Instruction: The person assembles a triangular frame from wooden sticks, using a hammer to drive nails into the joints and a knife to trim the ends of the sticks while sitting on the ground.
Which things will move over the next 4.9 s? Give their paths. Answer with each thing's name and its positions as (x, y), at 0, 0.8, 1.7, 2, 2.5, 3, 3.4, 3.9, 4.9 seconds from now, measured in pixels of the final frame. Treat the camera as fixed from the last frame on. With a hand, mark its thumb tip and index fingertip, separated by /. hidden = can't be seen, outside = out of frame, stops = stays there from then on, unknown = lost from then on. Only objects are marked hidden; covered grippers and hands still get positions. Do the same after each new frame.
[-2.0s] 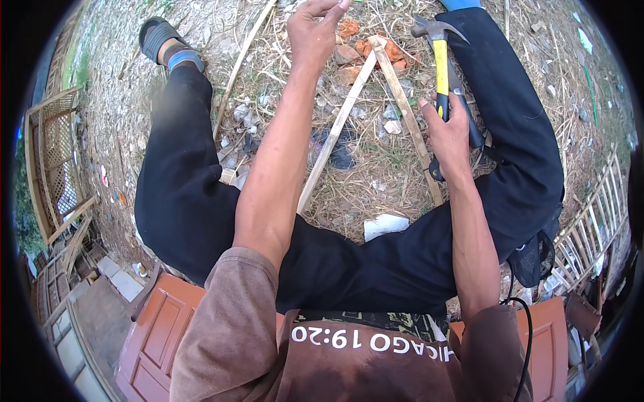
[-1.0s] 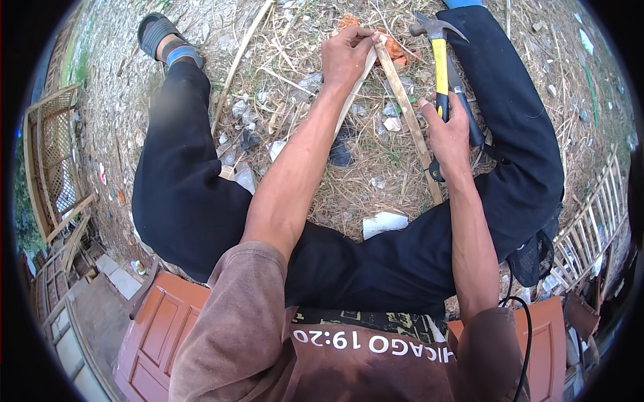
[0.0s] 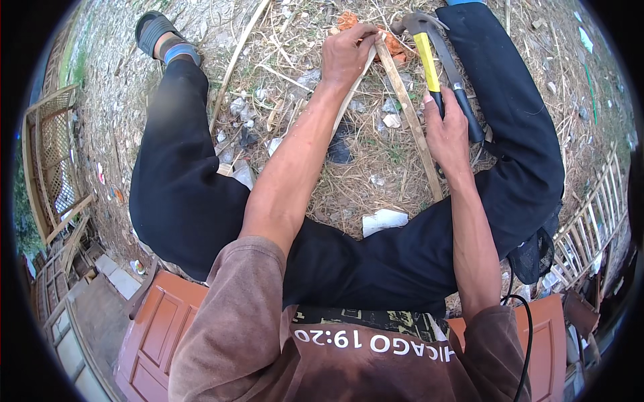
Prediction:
claw hammer with yellow and black handle: (431, 76) (431, 57) (424, 68) (423, 69) (430, 68) (429, 78) (420, 69) (424, 71) (430, 51)
left hand: (380, 35)/(373, 26) (382, 37)/(362, 24) (383, 40)/(358, 25) (381, 36)/(358, 20) (391, 47)/(363, 24) (404, 67)/(369, 28) (405, 63)/(356, 27) (406, 62)/(358, 31) (405, 63)/(347, 28)
right hand: (426, 97)/(433, 96) (427, 84)/(435, 70) (425, 91)/(431, 77) (425, 89)/(431, 78) (428, 89)/(433, 80) (429, 97)/(433, 89) (426, 90)/(431, 78) (431, 87)/(437, 76) (431, 76)/(438, 66)

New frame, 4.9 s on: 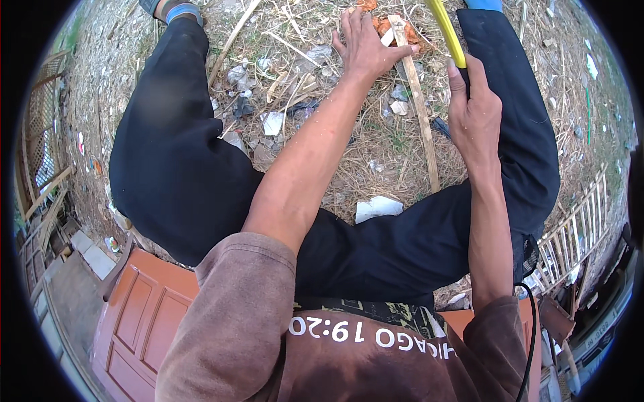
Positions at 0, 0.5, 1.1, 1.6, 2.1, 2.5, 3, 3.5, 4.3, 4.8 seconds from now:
claw hammer with yellow and black handle: (454, 46) (468, 51) (439, 60) (467, 47) (475, 46) (447, 60) (451, 60) (448, 56) (454, 58) (440, 62)
left hand: (418, 54)/(364, 11) (417, 54)/(363, 12) (419, 56)/(367, 13) (417, 55)/(365, 13) (412, 50)/(365, 9) (418, 52)/(374, 8) (416, 48)/(372, 3) (415, 46)/outside (419, 47)/outside (418, 55)/(365, 13)
right hand: (452, 70)/(458, 62) (445, 70)/(452, 71) (441, 75)/(452, 79) (455, 65)/(453, 76) (467, 61)/(460, 76) (444, 76)/(451, 82) (443, 70)/(453, 77) (442, 72)/(454, 77) (451, 76)/(463, 79) (441, 76)/(454, 82)

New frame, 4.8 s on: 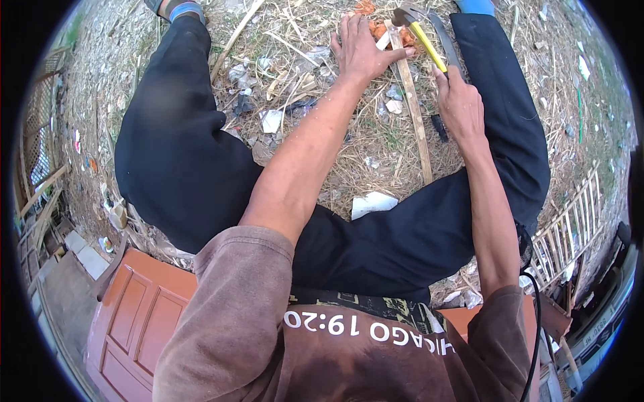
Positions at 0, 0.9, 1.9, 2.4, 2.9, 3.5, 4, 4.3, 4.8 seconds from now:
claw hammer with yellow and black handle: (436, 59) (437, 69) (452, 62) (458, 64) (450, 72) (452, 55) (461, 50) (429, 64) outside
V-shaped frame of two wooden sticks: (406, 74) (408, 65) (408, 49) (402, 53) (391, 62) (400, 55) (401, 54) (401, 52) hidden
left hand: (414, 53)/(363, 12) (377, 59)/(364, 48) (374, 31)/(373, 26) (370, 40)/(363, 44) (363, 43)/(357, 50) (369, 40)/(362, 48) (368, 38)/(364, 48) (368, 34)/(369, 48) unknown
right hand: (436, 73)/(449, 78) (417, 92)/(432, 90) (449, 75)/(455, 86) (451, 76)/(453, 83) (449, 79)/(453, 86) (448, 67)/(449, 77) (444, 62)/(452, 75) (403, 85)/(419, 89) outside

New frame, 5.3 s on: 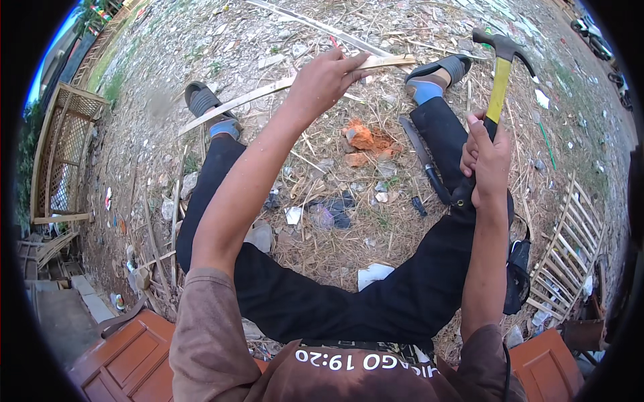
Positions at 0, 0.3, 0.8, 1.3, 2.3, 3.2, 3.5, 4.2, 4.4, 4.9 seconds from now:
claw hammer with yellow and black handle: (495, 107) (429, 149) (361, 119) (369, 133) (409, 163) (439, 158) (427, 160) (420, 162) (420, 163) (410, 143)
V-shaped frame of two wooden sticks: (360, 64) (337, 90) (303, 88) (310, 98) (349, 141) (356, 123) (340, 132) (354, 129) (354, 128) (363, 133)
left hand: (368, 71)/(365, 51) (334, 99)/(333, 85) (292, 103)/(294, 83) (301, 110)/(305, 89) (357, 146)/(356, 124) (357, 130)/(360, 111) (335, 136)/(343, 123) (358, 136)/(354, 125) (362, 131)/(355, 126) (361, 127)/(358, 126)
right hand: (468, 115)/(471, 122) (405, 161)/(419, 165) (350, 145)/(368, 133) (371, 149)/(381, 142) (409, 175)/(413, 176) (433, 164)/(428, 170) (422, 169)/(419, 173) (415, 171)/(412, 179) (416, 172)/(414, 180) (411, 153)/(415, 157)

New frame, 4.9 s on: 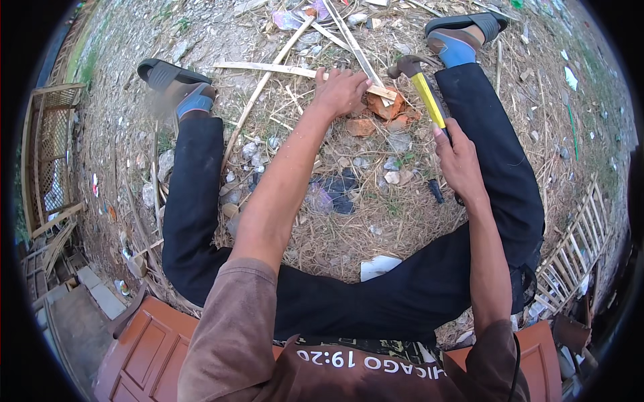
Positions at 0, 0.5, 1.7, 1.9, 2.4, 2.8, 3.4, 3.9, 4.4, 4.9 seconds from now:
claw hammer with yellow and black handle: (434, 113) (430, 118) (417, 134) (417, 128) (432, 130) (431, 126) (440, 124) (441, 123) (452, 105) (441, 129)
left hand: (368, 83)/(363, 80) (368, 83)/(363, 79) (363, 84)/(361, 79) (365, 86)/(360, 82) (363, 85)/(358, 84) (368, 84)/(362, 81) (364, 85)/(359, 87) (367, 89)/(360, 88) (361, 85)/(354, 90) (362, 85)/(353, 91)
right hand: (436, 128)/(438, 131) (434, 135)/(439, 136) (425, 147)/(434, 142) (422, 148)/(431, 145) (428, 143)/(438, 146) (435, 141)/(444, 146) (431, 138)/(438, 144) (439, 133)/(445, 144) (445, 121)/(447, 132) (431, 138)/(436, 144)

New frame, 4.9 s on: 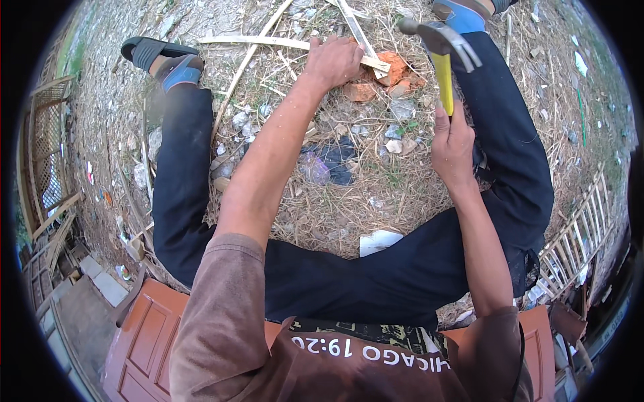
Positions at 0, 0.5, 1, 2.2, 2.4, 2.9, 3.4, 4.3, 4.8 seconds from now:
claw hammer with yellow and black handle: (446, 97) (442, 101) (502, 103) (458, 34) (430, 33) (398, 57) (410, 69) (442, 84) (450, 86)
V-shaped frame of two wooden sticks: (366, 60) (365, 53) hidden outside outside outside (327, 10) (388, 40) (388, 43)
left hand: (359, 50)/(349, 57) (362, 36)/(346, 48) unknown
right hand: (435, 106)/(441, 113) (441, 112)/(440, 120) (483, 107)/(487, 115) (400, 79)/(438, 55) (392, 82)/(426, 61) (382, 93)/(401, 74) (379, 104)/(403, 92) (413, 103)/(434, 99) (442, 101)/(451, 100)

